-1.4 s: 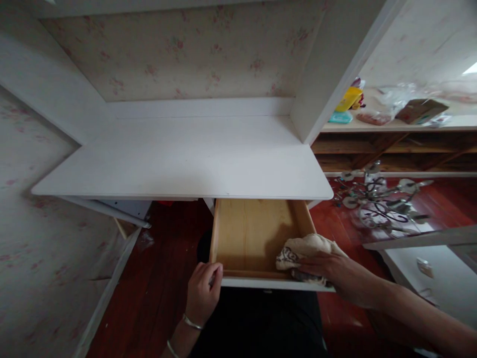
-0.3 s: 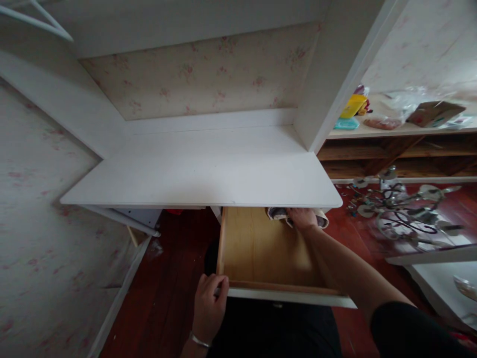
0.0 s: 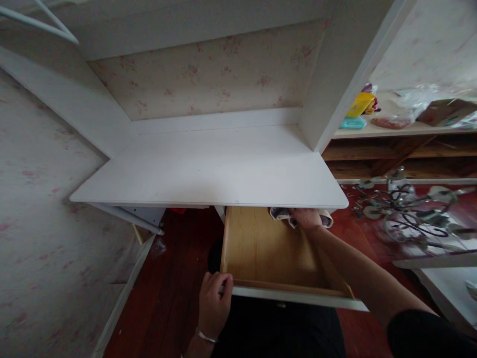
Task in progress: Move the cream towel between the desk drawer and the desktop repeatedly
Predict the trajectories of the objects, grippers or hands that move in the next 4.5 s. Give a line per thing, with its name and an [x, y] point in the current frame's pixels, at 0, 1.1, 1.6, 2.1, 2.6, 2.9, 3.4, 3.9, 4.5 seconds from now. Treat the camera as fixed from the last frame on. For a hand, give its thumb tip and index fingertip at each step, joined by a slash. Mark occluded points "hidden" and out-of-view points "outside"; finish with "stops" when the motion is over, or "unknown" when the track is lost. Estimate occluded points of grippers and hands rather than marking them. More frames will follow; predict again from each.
cream patterned towel: [300, 217] [263, 217] [254, 237] [277, 263] [289, 239] [289, 221] [259, 219] [262, 254] [285, 232]
right hand: [297, 210]/[290, 204] [237, 214]/[240, 211] [242, 252]/[237, 250] [283, 278]/[271, 277] [300, 255]/[280, 240] [287, 218]/[279, 209] [243, 225]/[233, 213] [269, 280]/[243, 267] [298, 242]/[277, 235]

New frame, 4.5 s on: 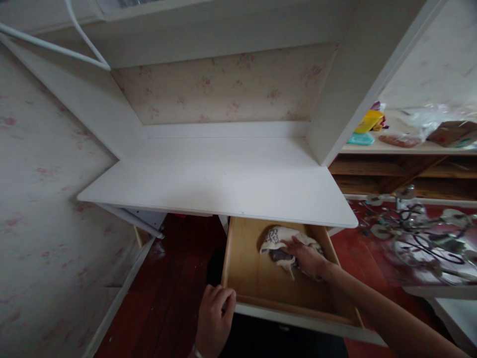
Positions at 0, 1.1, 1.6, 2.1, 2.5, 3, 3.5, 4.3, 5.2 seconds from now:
cream patterned towel: [289, 248] [260, 273] [297, 217] [249, 183] stops
white-fronted wooden drawer: [285, 272] [278, 267] [279, 266] [283, 271] [282, 264] [280, 235] [271, 228] stops
left hand: [232, 293]/[235, 296] [230, 292]/[234, 297] [234, 297]/[236, 298] [239, 309]/[236, 289] [237, 292]/[241, 281] [244, 232]/[243, 216] [240, 217]/[243, 207] [230, 202]/[230, 196] [209, 191]/[208, 186]
right hand: [303, 260]/[281, 250] [272, 291]/[247, 286] [300, 210]/[270, 194] [244, 204]/[229, 189] [295, 220]/[285, 208] [352, 297]/[347, 290] [310, 302]/[299, 295] [340, 256]/[333, 252] [340, 195]/[340, 202]

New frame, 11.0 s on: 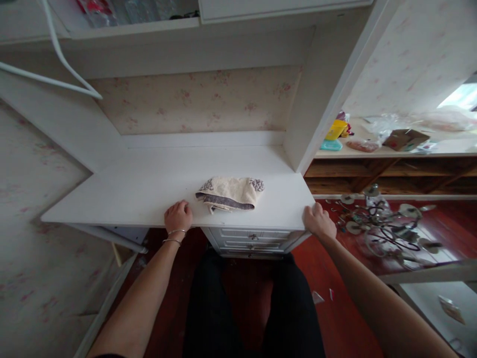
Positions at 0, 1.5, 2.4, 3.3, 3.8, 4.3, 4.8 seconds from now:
cream patterned towel: [230, 193] [230, 193] [230, 193] [230, 193] [230, 198] [243, 250] [245, 252]
white-fronted wooden drawer: [253, 236] [253, 236] [255, 239] [261, 283] [262, 285] stops
left hand: [187, 208]/[188, 203] [214, 210]/[218, 197] [222, 213]/[228, 205] [224, 215]/[229, 207] [223, 217]/[229, 209] [240, 271]/[251, 259] [261, 288]/[257, 261]
right hand: [308, 206]/[314, 206] [313, 231]/[308, 228] [254, 249]/[251, 244] [270, 357]/[258, 357] unknown

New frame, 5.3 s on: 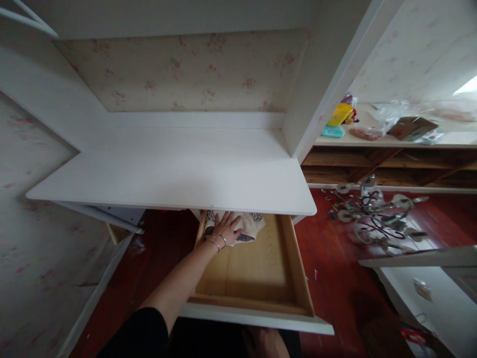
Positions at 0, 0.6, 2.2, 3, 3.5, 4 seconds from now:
cream patterned towel: [236, 226] [254, 228] [232, 262] [229, 224] [256, 225] [275, 243]
left hand: [242, 231]/[241, 218] [275, 236]/[268, 220] [225, 279]/[238, 266] [227, 220]/[225, 214] [254, 219]/[251, 216] [278, 246]/[284, 241]

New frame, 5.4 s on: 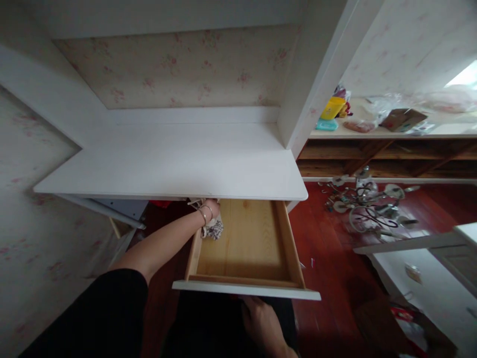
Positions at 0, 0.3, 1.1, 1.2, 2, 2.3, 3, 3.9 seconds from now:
cream patterned towel: hidden [211, 223] [274, 219] [274, 223] [219, 265] [205, 262] [215, 211] [204, 184]
right hand: [250, 309]/[237, 297] [250, 309]/[236, 296] [250, 312]/[236, 294] [250, 313]/[236, 294] [249, 314]/[237, 293] [248, 314]/[237, 294] [249, 312]/[237, 295] [245, 291]/[237, 289]

